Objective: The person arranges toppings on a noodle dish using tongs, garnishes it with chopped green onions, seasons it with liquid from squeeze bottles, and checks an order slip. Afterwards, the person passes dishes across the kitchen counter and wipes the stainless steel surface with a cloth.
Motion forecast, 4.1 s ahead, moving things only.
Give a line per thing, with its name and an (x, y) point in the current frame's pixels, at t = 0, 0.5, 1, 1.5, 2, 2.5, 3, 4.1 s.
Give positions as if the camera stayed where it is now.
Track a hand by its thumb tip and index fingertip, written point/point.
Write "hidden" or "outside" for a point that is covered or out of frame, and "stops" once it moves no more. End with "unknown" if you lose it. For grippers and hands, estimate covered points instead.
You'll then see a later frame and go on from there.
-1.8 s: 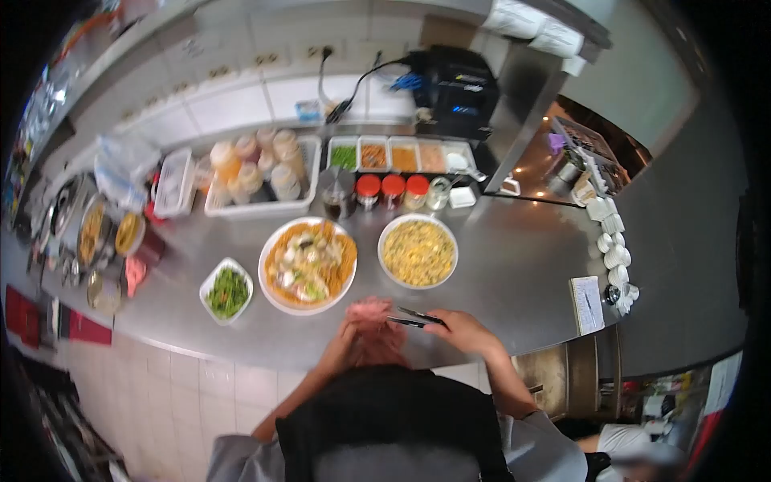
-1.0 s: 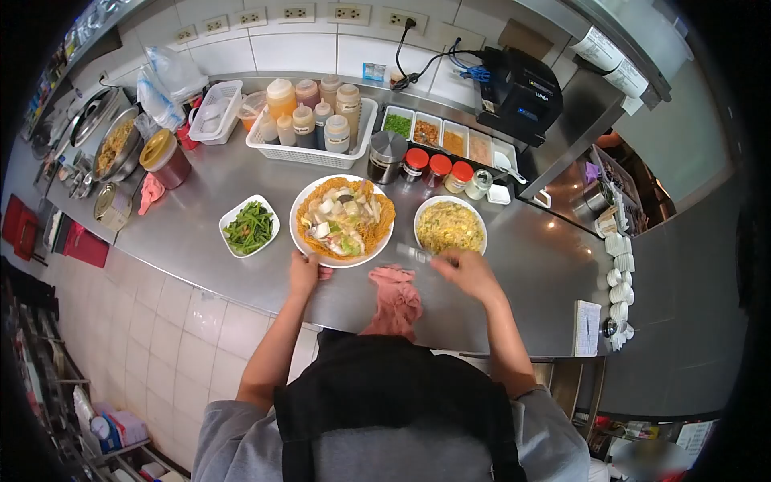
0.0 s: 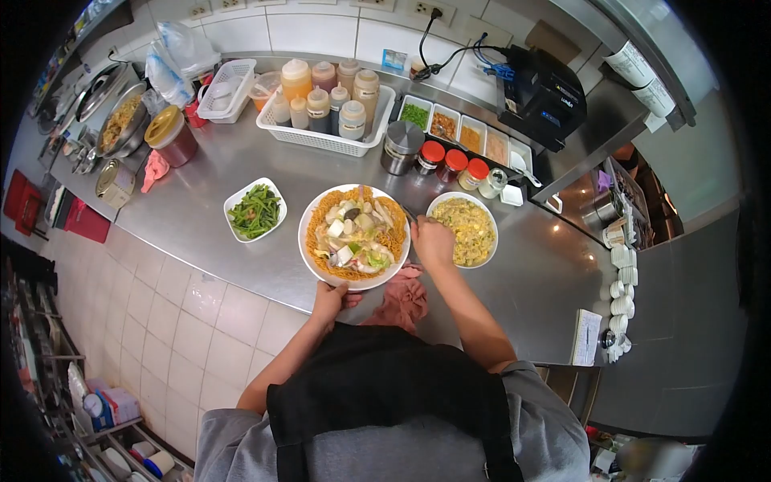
metal tongs: (408, 216) (404, 220) (400, 224) (404, 203) (393, 210) (379, 187) (378, 187) (399, 212)
right hand: (414, 225)/(422, 227) (408, 230)/(416, 231) (408, 236)/(412, 235) (411, 212)/(419, 214) (401, 219)/(406, 217) (387, 195)/(395, 194) (384, 190)/(391, 186) (409, 220)/(416, 214)

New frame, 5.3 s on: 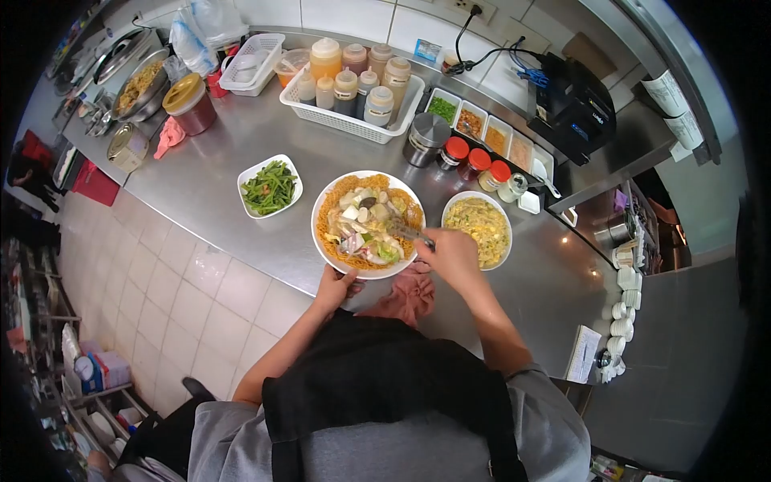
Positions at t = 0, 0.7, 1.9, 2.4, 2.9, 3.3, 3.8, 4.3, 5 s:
metal tongs: (413, 235) (414, 246) (411, 240) (417, 232) (430, 229) (424, 236) stops
white plate of noodles with toppings: (367, 224) (368, 224) (369, 225) (376, 223) (389, 226) stops
left hand: (355, 268)/(349, 264) (355, 269)/(347, 265) (355, 270)/(349, 265) (355, 271)/(351, 260) (332, 259)/(325, 260) (310, 223)/(310, 218) (313, 227)/(311, 225) (311, 226)/(307, 231) (288, 227)/(293, 242)
right hand: (418, 242)/(427, 239) (422, 253)/(430, 253) (420, 251)/(427, 246) (425, 245)/(434, 236) (432, 243)/(443, 236) (428, 249)/(439, 245) (426, 250)/(434, 244) stops

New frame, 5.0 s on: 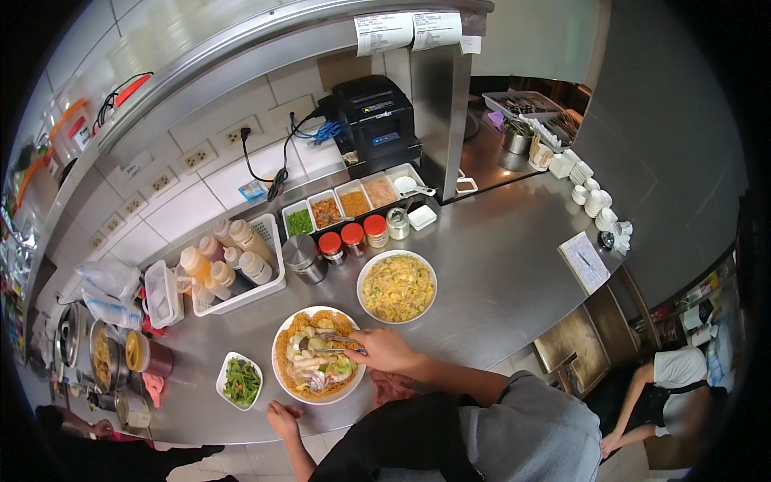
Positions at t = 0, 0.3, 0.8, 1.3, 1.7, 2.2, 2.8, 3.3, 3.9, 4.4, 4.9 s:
metal tongs: (339, 343) (340, 343) (346, 320) (357, 346) (343, 372) (342, 373) (340, 373) (331, 356) (323, 348) (369, 357) (373, 362)
left hand: (270, 400)/(283, 406) (270, 399)/(279, 402) (283, 392)/(293, 393) stops
right hand: (348, 354)/(356, 341) (348, 351)/(354, 338) (354, 331)/(355, 316) (366, 349)/(366, 339) (357, 371)/(356, 361) (358, 375)/(359, 367) (353, 375)/(356, 367) (341, 355)/(341, 348) (334, 348)/(333, 341) (376, 357)/(382, 348) (385, 362)/(383, 350)

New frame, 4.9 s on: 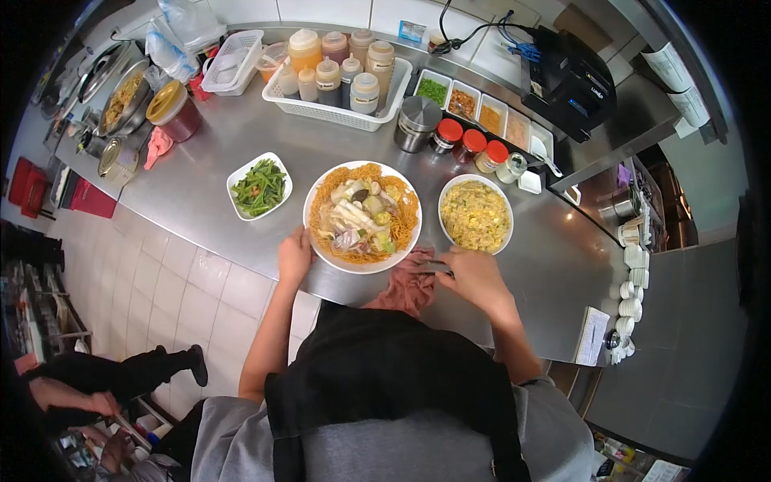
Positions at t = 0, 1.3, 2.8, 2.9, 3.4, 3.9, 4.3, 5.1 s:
metal tongs: (429, 266) (385, 206) (396, 210) (384, 217) (350, 243) (369, 234) (387, 215) (351, 243)
right hand: (441, 275)/(446, 263) (396, 215)/(400, 210) (408, 222)/(414, 214) (394, 228)/(398, 215) (362, 249)/(371, 245) (378, 240)/(384, 238) (400, 226)/(409, 220) (368, 251)/(375, 246)

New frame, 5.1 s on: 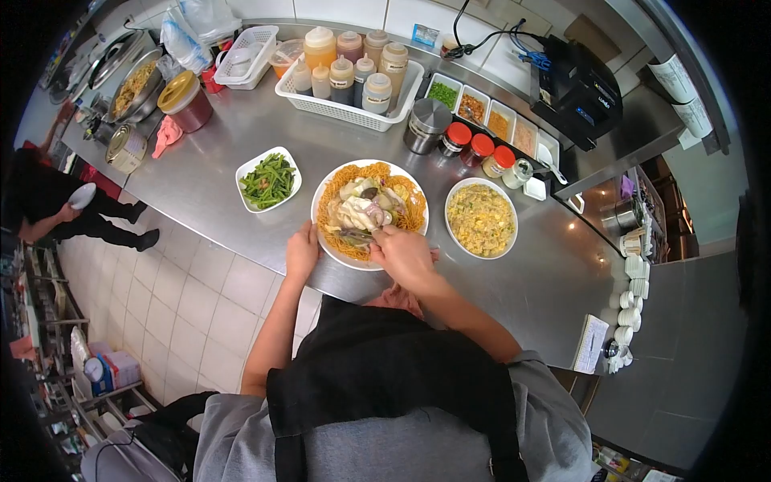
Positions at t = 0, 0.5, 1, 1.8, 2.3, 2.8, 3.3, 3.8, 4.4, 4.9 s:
metal tongs: (359, 239) (390, 216) (370, 218) (390, 213) (385, 214) (355, 198) (386, 186) (393, 213) (417, 189) (419, 192)
right hand: (376, 247)/(383, 243) (402, 229)/(411, 221) (357, 240)/(365, 232) (403, 222)/(409, 217) (399, 223)/(405, 216) (350, 211)/(360, 210) (399, 192)/(402, 187) (405, 221)/(408, 210) (428, 195)/(433, 192) (430, 199)/(433, 196)

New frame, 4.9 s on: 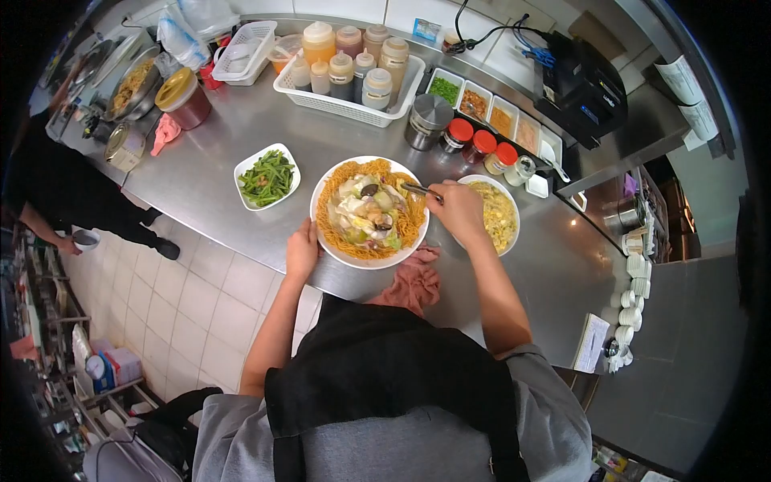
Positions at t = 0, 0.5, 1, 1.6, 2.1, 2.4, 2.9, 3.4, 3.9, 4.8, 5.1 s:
metal tongs: (419, 190) (403, 208) (397, 181) (412, 194) (409, 194) (383, 199) (401, 212) (401, 241) (403, 199) (344, 196) (343, 200)
right hand: (431, 197)/(434, 195) (414, 214)/(420, 207) (410, 190)/(418, 186) (422, 199)/(426, 198) (423, 201)/(425, 195) (397, 206)/(403, 203) (413, 218)/(421, 213) (419, 251)/(425, 247) (422, 209)/(424, 200) (349, 204)/(363, 198) (352, 206)/(360, 202)

